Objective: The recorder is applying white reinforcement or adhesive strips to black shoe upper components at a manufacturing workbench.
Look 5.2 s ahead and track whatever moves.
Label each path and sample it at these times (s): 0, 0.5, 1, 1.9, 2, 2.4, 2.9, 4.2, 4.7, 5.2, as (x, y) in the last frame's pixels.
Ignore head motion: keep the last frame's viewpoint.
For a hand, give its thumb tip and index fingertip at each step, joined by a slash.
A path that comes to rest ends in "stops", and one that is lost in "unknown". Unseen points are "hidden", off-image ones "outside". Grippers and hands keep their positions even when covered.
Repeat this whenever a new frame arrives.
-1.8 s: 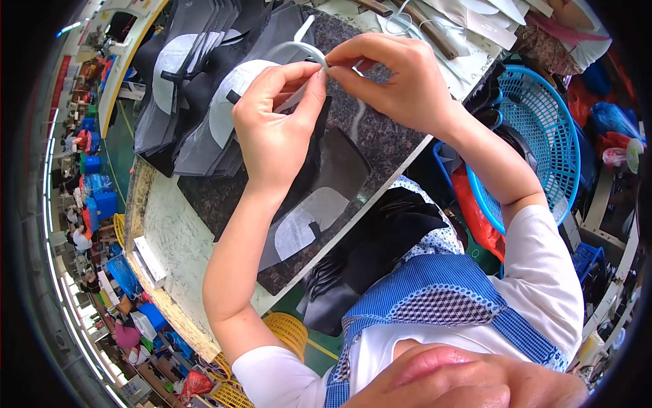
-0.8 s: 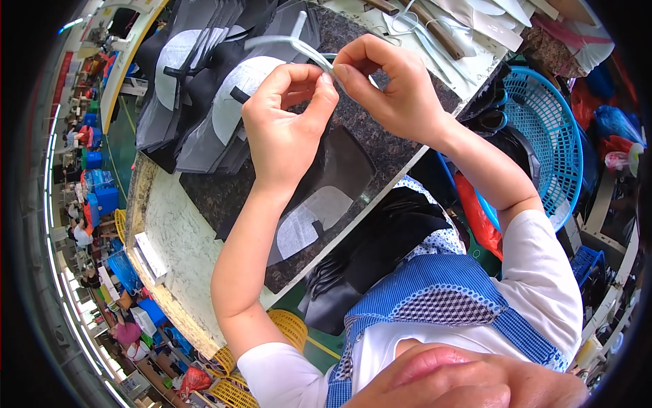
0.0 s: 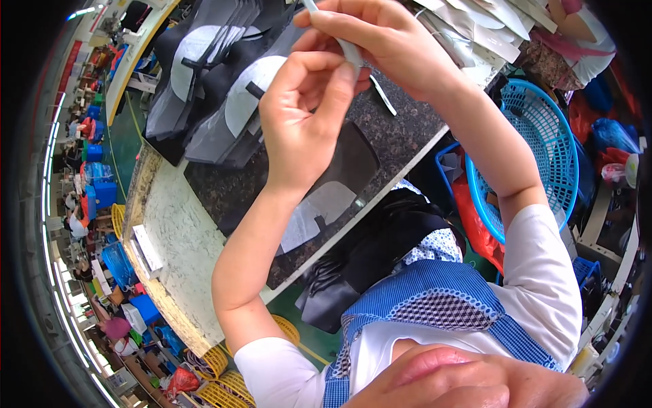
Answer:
black shoe upper with gray lining: (318, 192) (316, 182) (344, 188) (345, 178) (342, 178) (328, 184) (327, 193) (338, 206) (323, 190) (321, 212)
white reinforcement strip: (348, 49) (477, 108) (318, 213) (327, 188) (323, 190) (312, 193) (310, 200) (280, 233) (309, 193) hidden
left hand: (360, 69)/(356, 61) (273, 251)/(275, 234) (343, 280)/(320, 251) (353, 235)/(330, 205) (342, 225)/(329, 200) (330, 222)/(325, 199) (371, 196)/(346, 153) (355, 194)/(352, 193) (303, 201)/(294, 189) (274, 232)/(274, 216)
right hand: (346, 4)/(320, 15) (452, 74)/(434, 59) (308, 228)/(318, 220) (341, 157)/(344, 141) (331, 159)/(335, 144) (354, 137)/(364, 132) (350, 136)/(362, 122) (371, 125)/(359, 110) (346, 165)/(339, 162) (327, 216)/(311, 196)

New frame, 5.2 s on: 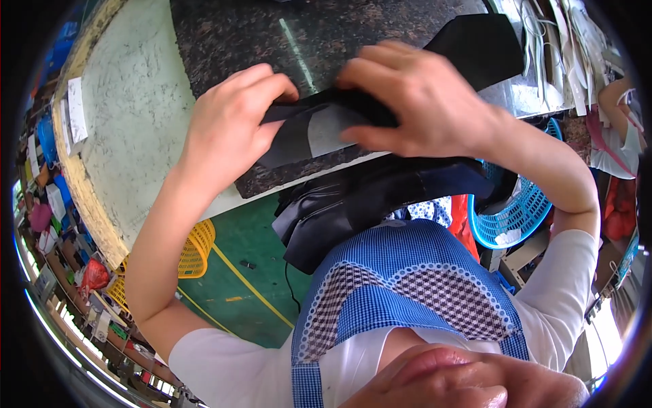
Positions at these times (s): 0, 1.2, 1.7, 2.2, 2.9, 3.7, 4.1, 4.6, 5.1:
black shoe upper with gray lining: (331, 114) (354, 104) (391, 188) stops
black shoe upper with gray lining: hidden hidden outside outside (357, 94) (354, 109) (359, 105) (366, 91) (348, 76)
white reinforcement strip: hidden hidden hidden (538, 39) (576, 37) (361, 114) (377, 96) (371, 90) (338, 83)
left hand: (272, 119)/(285, 97) (325, 144)/(343, 102) outside outside (299, 168)/(300, 145) (333, 194)/(330, 158) (346, 189)/(329, 133) (380, 131)/(384, 98) (395, 124)/(399, 75)
right hand: (366, 127)/(360, 92) (396, 156)/(398, 146) (446, 140)/(441, 121) (544, 27)/(537, 10) (601, 71)/(557, 55) (354, 121)/(372, 121) (399, 83)/(410, 74) (416, 54)/(426, 45) (431, 54)/(442, 48)

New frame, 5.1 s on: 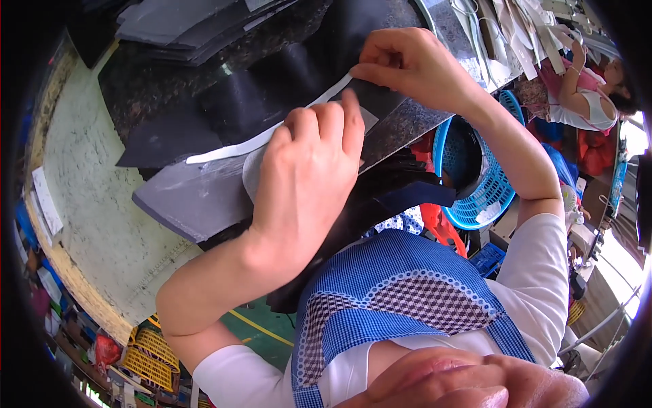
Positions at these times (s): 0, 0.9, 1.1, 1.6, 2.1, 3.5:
black shoe upper with gray lining: (280, 122) (277, 149) (294, 151) (319, 130) (271, 169) (314, 164)
white reinforcement strip: (273, 133) (229, 177) (230, 179) hidden hidden hidden
left hand: (339, 156)/(330, 108) (342, 149)/(335, 149) (348, 148)/(339, 139) (277, 146)/(282, 134) (224, 180)/(224, 165) (291, 181)/(302, 165)
right hand: (358, 73)/(369, 63) (371, 38)/(378, 57) (373, 62)/(375, 56) (353, 125)/(337, 114) (318, 174)/(302, 140) (355, 156)/(322, 152)

